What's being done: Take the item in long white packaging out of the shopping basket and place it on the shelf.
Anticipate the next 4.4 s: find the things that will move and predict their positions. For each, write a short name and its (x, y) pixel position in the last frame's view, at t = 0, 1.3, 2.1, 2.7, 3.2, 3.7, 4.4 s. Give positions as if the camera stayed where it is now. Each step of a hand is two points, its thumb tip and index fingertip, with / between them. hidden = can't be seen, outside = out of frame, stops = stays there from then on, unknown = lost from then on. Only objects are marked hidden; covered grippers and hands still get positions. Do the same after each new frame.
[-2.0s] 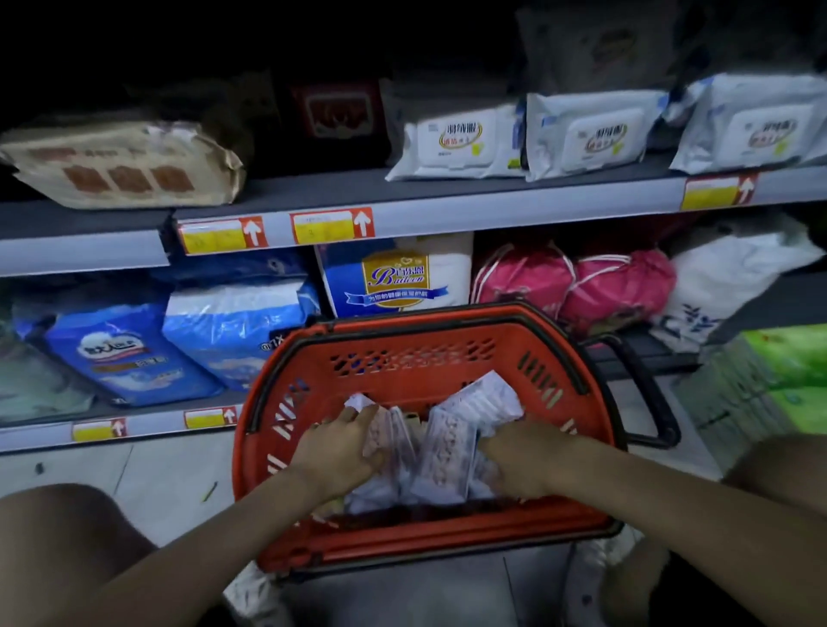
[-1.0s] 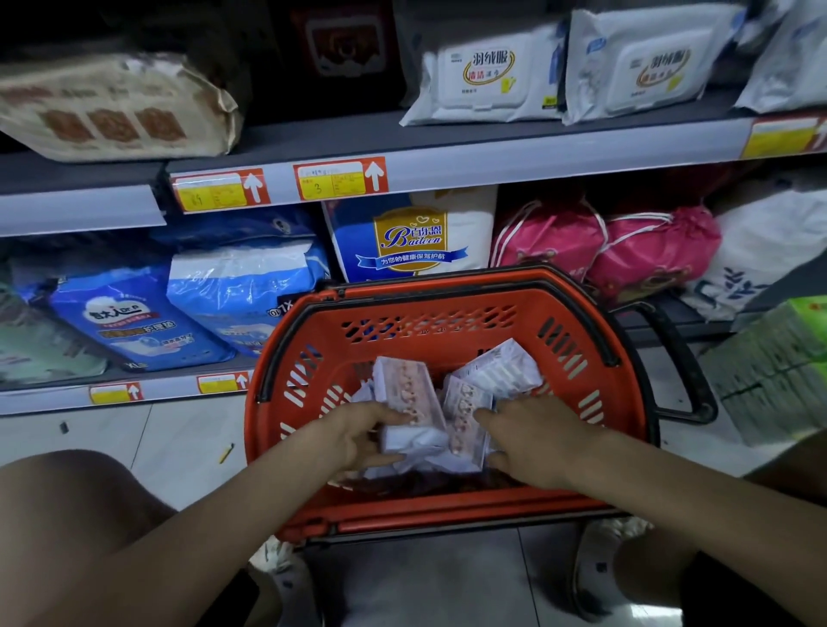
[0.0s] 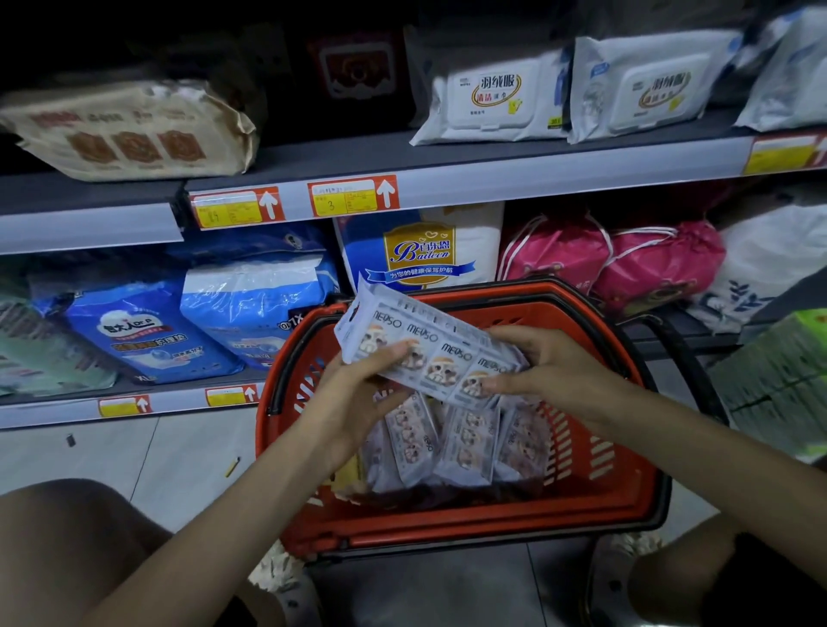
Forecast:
long white tissue multipack: (426, 346) (411, 368) (299, 301) hidden hidden outside outside
left hand: (409, 353)/(405, 340) (429, 354)/(444, 363) (320, 281)/(330, 263) unknown
right hand: (482, 391)/(471, 344) (436, 409)/(434, 329) (446, 346)/(413, 294) (187, 88)/outside outside outside (349, 184)/(354, 42)

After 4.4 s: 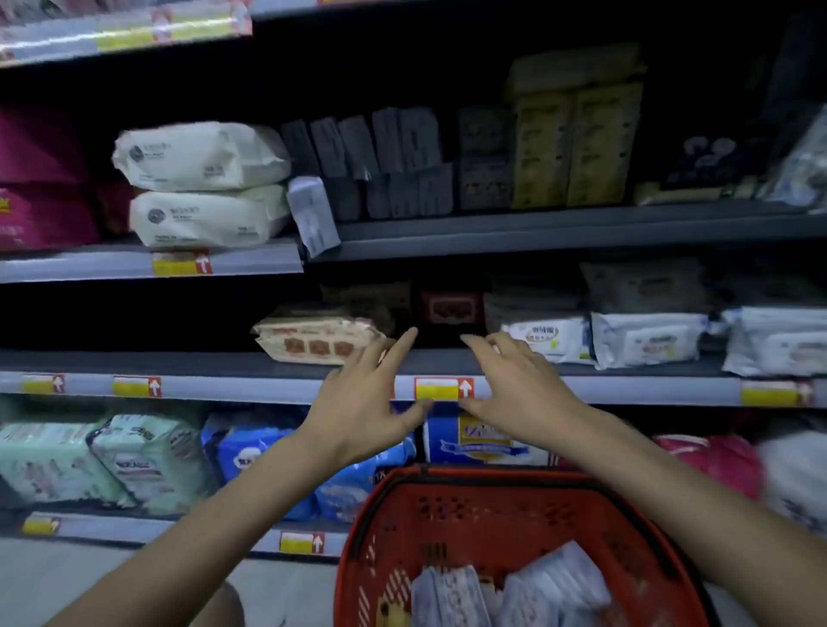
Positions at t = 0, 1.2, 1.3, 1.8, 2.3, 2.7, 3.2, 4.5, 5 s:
long white tissue multipack: (527, 605) outside outside outside (498, 565) (502, 509) (511, 491) (423, 297) (333, 169)
left hand: (430, 395)/(410, 321) outside/(499, 623) outside outside (502, 543)/(495, 575) (453, 479)/(489, 511) (447, 458)/(478, 522) (395, 315)/(411, 309) (331, 223)/(355, 211)
right hand: (457, 396)/(466, 328) outside outside outside (563, 619)/(527, 534) (543, 556)/(539, 512) (548, 522)/(535, 498) (436, 384)/(451, 306) (335, 227)/(348, 202)

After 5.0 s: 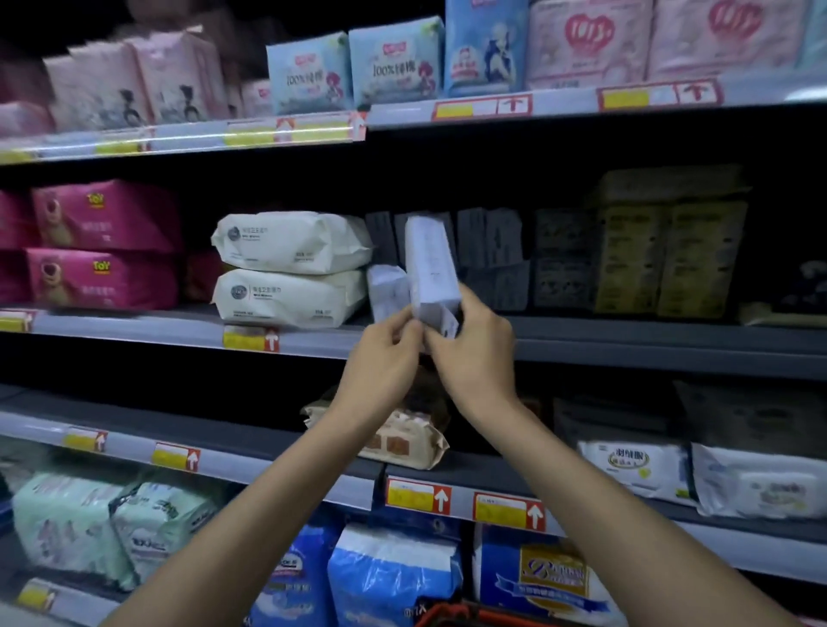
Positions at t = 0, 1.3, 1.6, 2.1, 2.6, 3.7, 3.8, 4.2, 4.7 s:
long white tissue multipack: (432, 269) (412, 299) stops
left hand: (419, 321)/(443, 309) outside/(541, 517) outside outside outside outside outside outside outside
right hand: (419, 323)/(434, 298) outside/(654, 547) outside outside outside outside outside outside outside

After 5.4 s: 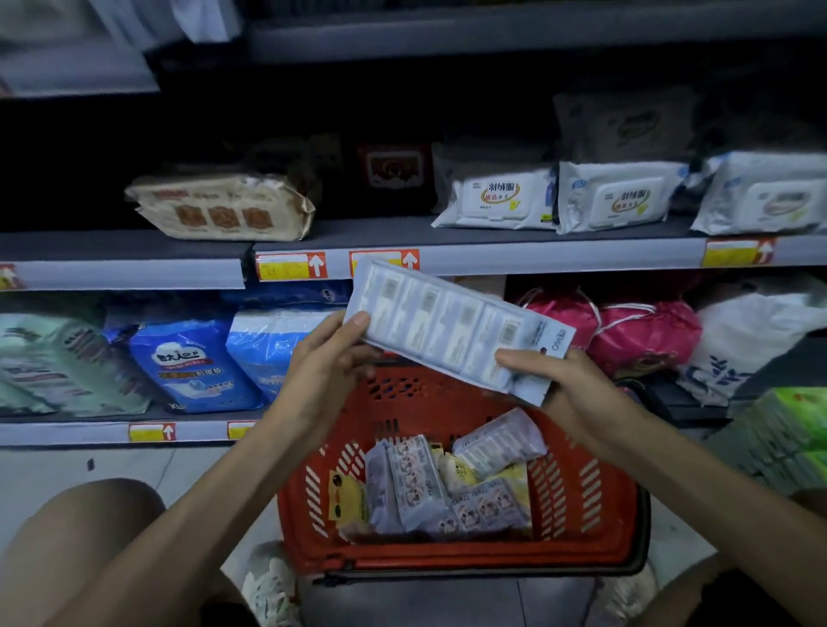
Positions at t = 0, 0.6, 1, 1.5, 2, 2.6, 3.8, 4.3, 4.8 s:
long white tissue multipack: (452, 328) (372, 113) outside outside outside stops
long white tissue multipack: (499, 442) (499, 442) (499, 442) (499, 442) (499, 442) (499, 442) (527, 450) (469, 411) (462, 392)
left hand: (374, 317)/(381, 322) (297, 128)/(275, 126) outside (242, 80)/outside (301, 156)/(269, 77) (456, 405)/(436, 338) (503, 434)/(518, 419) (470, 415)/(461, 373) (406, 377)/(405, 377)
right hand: (502, 359)/(488, 338) (410, 232)/(423, 156) outside outside (347, 186)/(386, 84) (518, 437)/(520, 348) (579, 474)/(556, 454) (480, 427)/(488, 377) (478, 414)/(478, 381)

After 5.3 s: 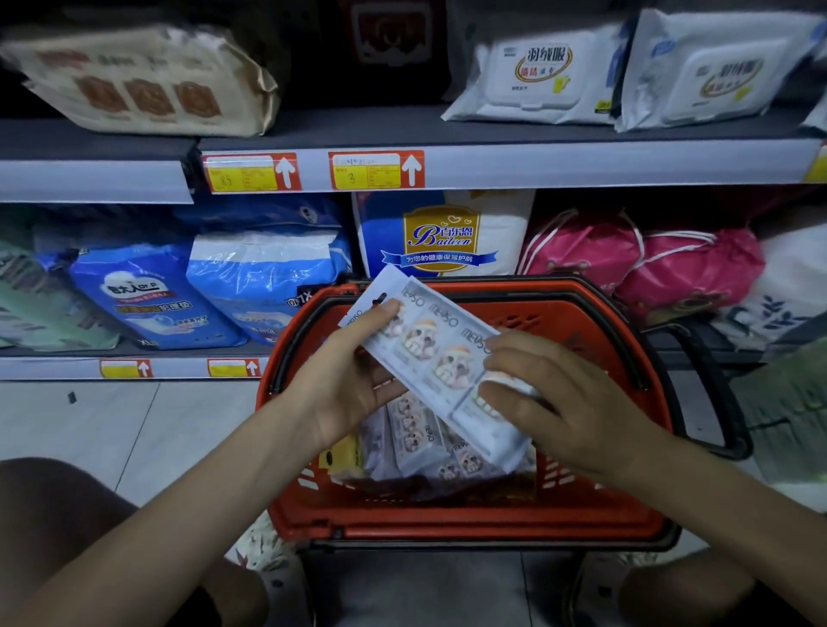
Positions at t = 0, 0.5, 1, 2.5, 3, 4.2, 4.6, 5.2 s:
long white tissue multipack: (439, 366) (417, 329) (511, 354) (425, 231) outside outside outside hidden
long white tissue multipack: (416, 432) (416, 432) (416, 432) (416, 432) (416, 432) (416, 432) (416, 432) (432, 426)
left hand: (402, 310)/(406, 318) (426, 326)/(408, 296) (507, 431)/(498, 350) (363, 213)/(387, 207) outside outside (416, 151)/outside (447, 439)/(439, 361)
right hand: (495, 379)/(492, 368) (477, 335)/(469, 350) (503, 347)/(493, 348) (510, 312)/(519, 233) (523, 92)/outside outside (465, 223)/outside (537, 475)/(521, 401)

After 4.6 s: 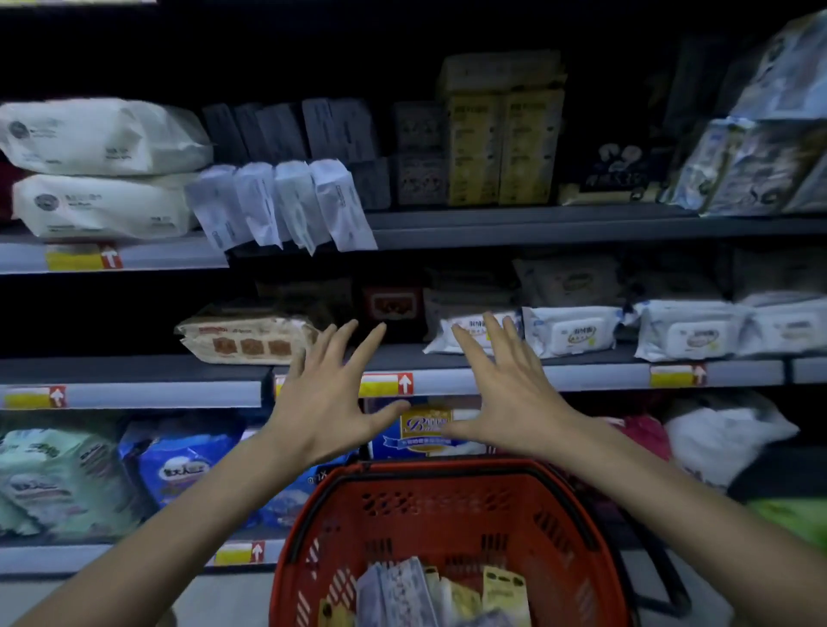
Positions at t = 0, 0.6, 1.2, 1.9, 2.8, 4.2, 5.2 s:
long white tissue multipack: (408, 595) (429, 599) (413, 582) (426, 553) (444, 502) (456, 474) (442, 288)
left hand: (408, 398)/(381, 319) (439, 610)/(430, 533) outside/(440, 616) (432, 538)/(409, 559) (424, 470)/(426, 480) (398, 445)/(408, 474) (405, 302)/(359, 244)
right hand: (432, 426)/(458, 318) outside/(500, 569) outside/(527, 624) (491, 624)/(476, 564) (438, 514)/(444, 485) (483, 478)/(479, 456) (462, 371)/(480, 314)

